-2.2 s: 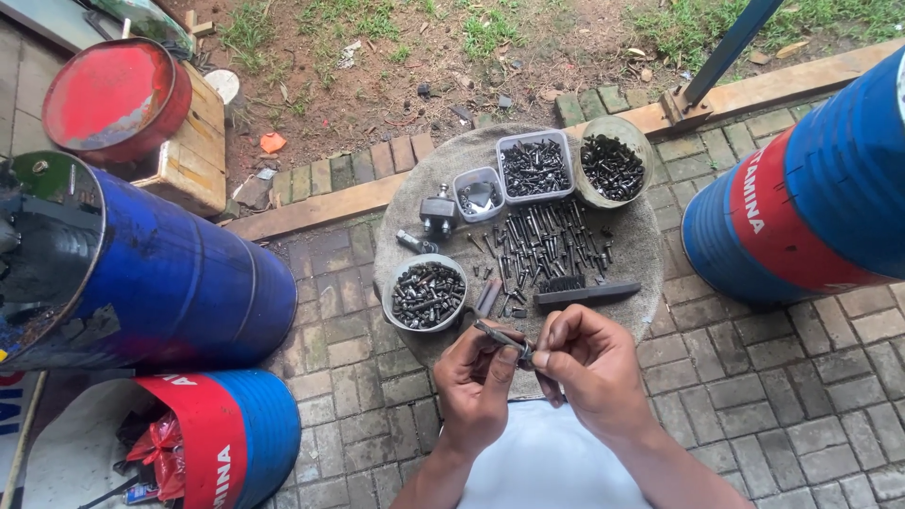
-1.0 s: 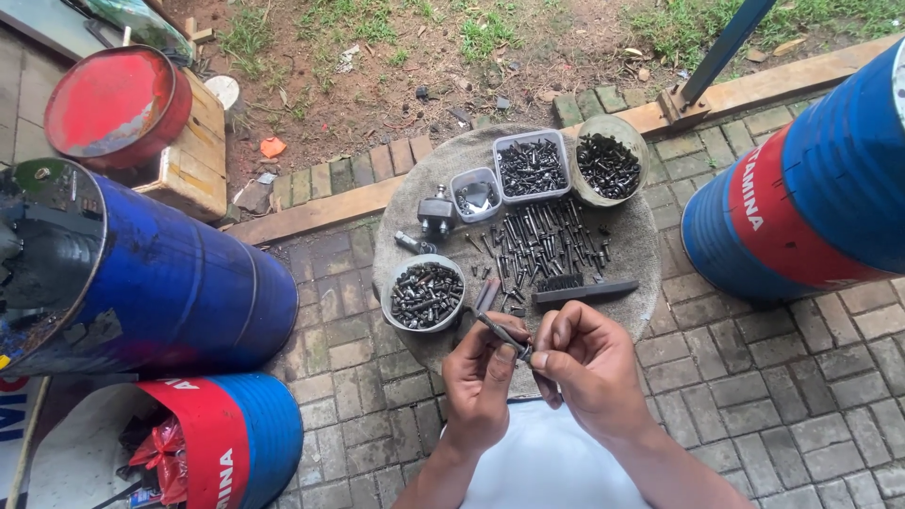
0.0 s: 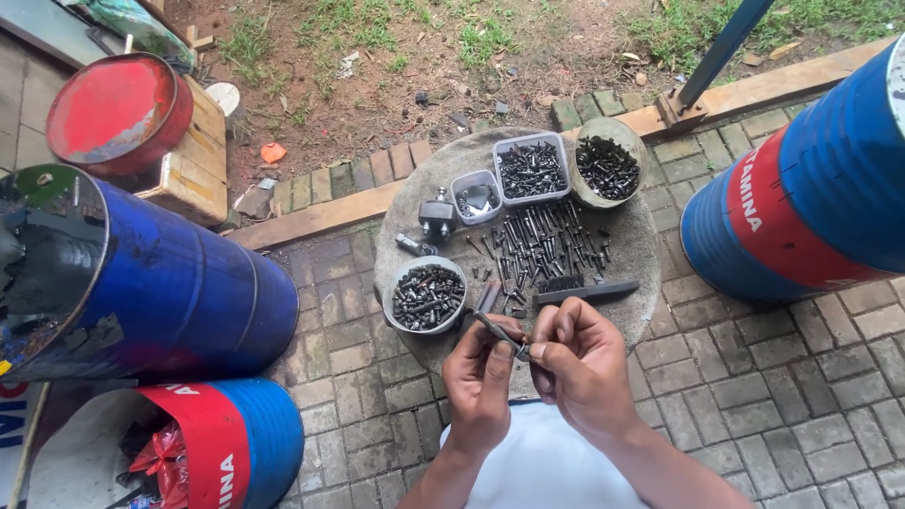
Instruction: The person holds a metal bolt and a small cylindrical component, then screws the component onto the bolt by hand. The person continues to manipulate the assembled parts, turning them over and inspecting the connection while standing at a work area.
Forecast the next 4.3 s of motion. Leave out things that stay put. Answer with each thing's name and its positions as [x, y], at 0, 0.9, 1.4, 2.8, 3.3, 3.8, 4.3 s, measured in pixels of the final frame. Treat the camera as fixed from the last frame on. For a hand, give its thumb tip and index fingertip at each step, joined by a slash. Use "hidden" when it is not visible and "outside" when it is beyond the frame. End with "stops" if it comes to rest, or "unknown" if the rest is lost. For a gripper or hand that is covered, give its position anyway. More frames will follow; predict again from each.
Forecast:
right hand: [532, 344]/[567, 343] [532, 350]/[571, 348] [531, 355]/[572, 339] [530, 365]/[534, 355] [524, 353]/[538, 357] [527, 349]/[543, 353] [531, 345]/[550, 350]

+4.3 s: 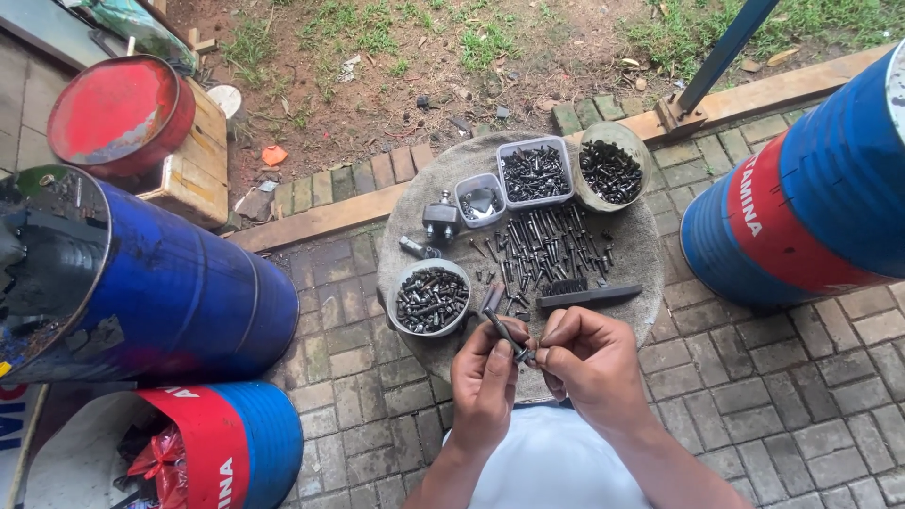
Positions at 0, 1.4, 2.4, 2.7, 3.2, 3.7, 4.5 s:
long metal flange bolt: [506, 335] [511, 338] [513, 343] [529, 328] [565, 325] [592, 331] [584, 334]
small dark cylindrical piece: [533, 342] [535, 340] [538, 344] [552, 334] hidden hidden hidden
left hand: [505, 346]/[523, 340] [509, 346]/[526, 340] [511, 350]/[526, 342] [527, 332]/[543, 329] [573, 334]/[573, 319] [607, 336]/[603, 324] [600, 341]/[600, 330]
right hand: [535, 351]/[554, 355] [536, 348]/[555, 352] [534, 357]/[553, 361] [555, 334]/[573, 339] [610, 332]/[609, 329] [625, 340]/[613, 321] [610, 338]/[613, 337]

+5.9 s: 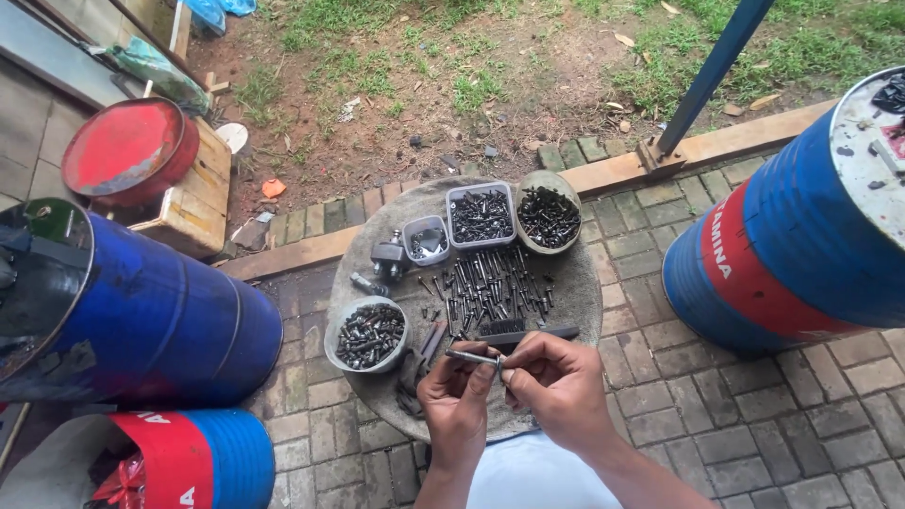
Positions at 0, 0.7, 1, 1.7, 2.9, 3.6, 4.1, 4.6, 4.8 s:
long metal flange bolt: [477, 358] [476, 362] [478, 362] [470, 374] [475, 371] [471, 380] [475, 379] [483, 381] [487, 382]
left hand: [491, 367]/[484, 348] [491, 371]/[485, 354] [493, 372]/[487, 354] [484, 384]/[483, 366] [489, 383]/[486, 356] [481, 389]/[484, 371] [483, 388]/[488, 370] [486, 392]/[466, 340] [487, 391]/[472, 338]
right hand: [503, 369]/[506, 372] [504, 377]/[510, 380] [507, 375]/[512, 379] [502, 376]/[506, 377] [515, 371]/[529, 373] [500, 385]/[522, 383] [501, 380]/[525, 380] [507, 387]/[499, 376] [507, 383]/[495, 376]

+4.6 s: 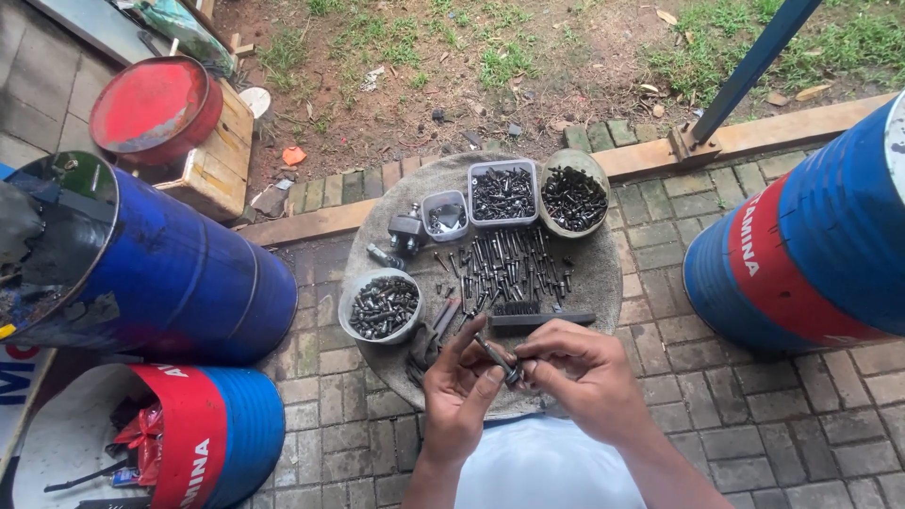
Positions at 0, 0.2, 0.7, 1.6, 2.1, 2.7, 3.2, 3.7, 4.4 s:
long metal flange bolt: [496, 359] [500, 360] [503, 365] [491, 357] [485, 361] [493, 351] [502, 378] [474, 386] [390, 373]
left hand: [499, 370]/[481, 316] [499, 369]/[487, 315] [496, 366]/[508, 340] [480, 373]/[483, 348] [477, 341]/[484, 327] [518, 376]/[486, 316] [501, 415]/[506, 336] [472, 426]/[486, 342] [366, 408]/[420, 338]
right hand: [521, 367]/[514, 355] [521, 363]/[509, 354] [522, 342]/[509, 341] [516, 352]/[512, 337] [490, 369]/[490, 360] [503, 354]/[497, 332] [514, 369]/[513, 357] [491, 373]/[481, 364] [402, 379]/[392, 368]

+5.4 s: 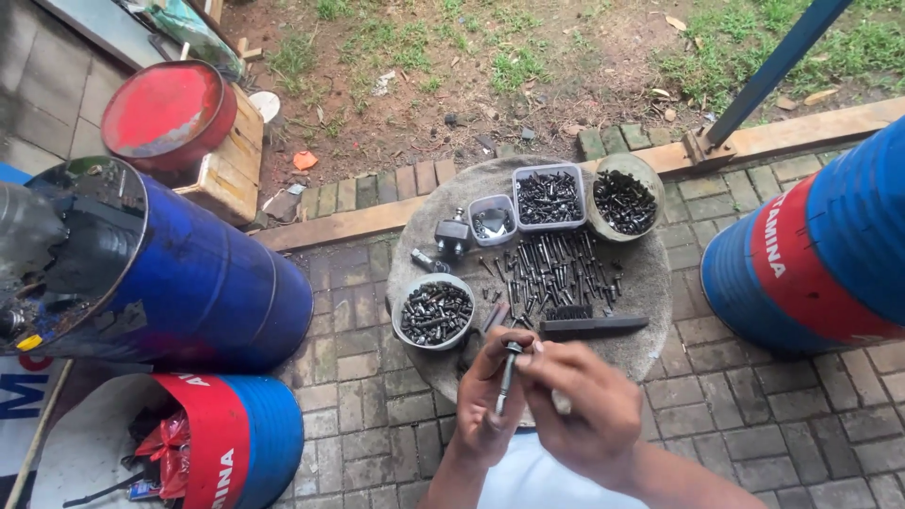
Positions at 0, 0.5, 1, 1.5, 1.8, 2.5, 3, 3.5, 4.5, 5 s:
long metal flange bolt: [506, 378] [522, 387] [528, 388] [540, 406] [536, 402] [555, 387] [560, 383] [538, 389] [540, 400] [531, 393]
left hand: [494, 417]/[524, 340] [508, 427]/[539, 346] [517, 428]/[549, 349] [545, 453]/[548, 360] [539, 448]/[550, 357] [555, 428]/[566, 342] [570, 419]/[557, 349] [539, 440]/[529, 347] [538, 451]/[544, 362] [526, 441]/[526, 348]
right hand: [526, 376]/[525, 365] [544, 382]/[539, 370] [551, 378]/[547, 362] [556, 392]/[543, 376] [550, 402]/[538, 387] [560, 403]/[556, 406] [555, 412]/[565, 424] [566, 400]/[566, 384] [552, 394]/[550, 382] [543, 406]/[537, 392]

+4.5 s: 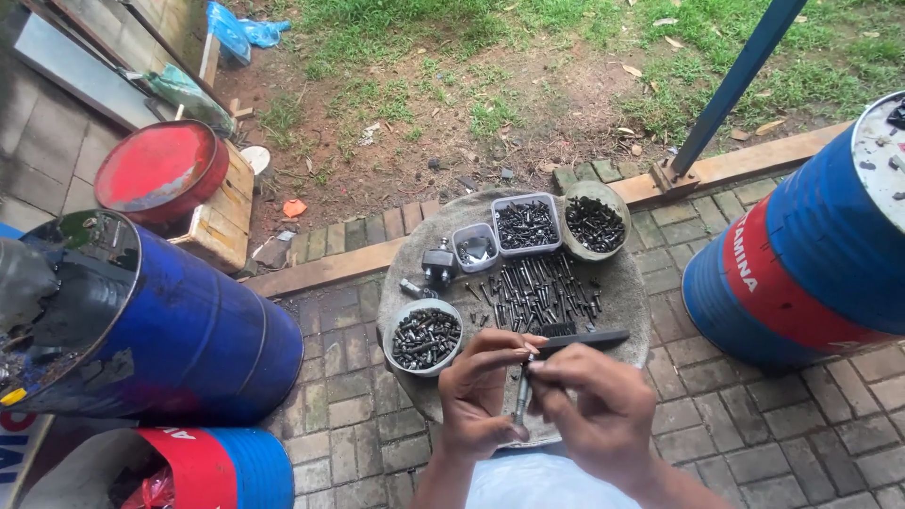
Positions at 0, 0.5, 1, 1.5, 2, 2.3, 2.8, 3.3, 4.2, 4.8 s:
long metal flange bolt: [523, 389] [515, 385] [503, 391] [499, 392] [525, 386] [544, 378] [583, 379] [581, 377] [600, 374] [596, 368]
left hand: [523, 436]/[524, 355] [512, 429]/[508, 344] [503, 435]/[488, 340] [494, 442]/[486, 346] [518, 429]/[497, 328] [548, 418]/[510, 323] [612, 416]/[564, 338] [600, 415]/[552, 337] [617, 416]/[570, 332] [609, 408]/[566, 323]
right hand: [535, 387]/[532, 375] [527, 398]/[522, 386] [514, 407]/[511, 395] [515, 388]/[512, 376] [542, 386]/[540, 376] [558, 398]/[560, 388] [584, 396]/[577, 402] [600, 377]/[597, 377] [602, 361]/[602, 353] [607, 372]/[605, 370]

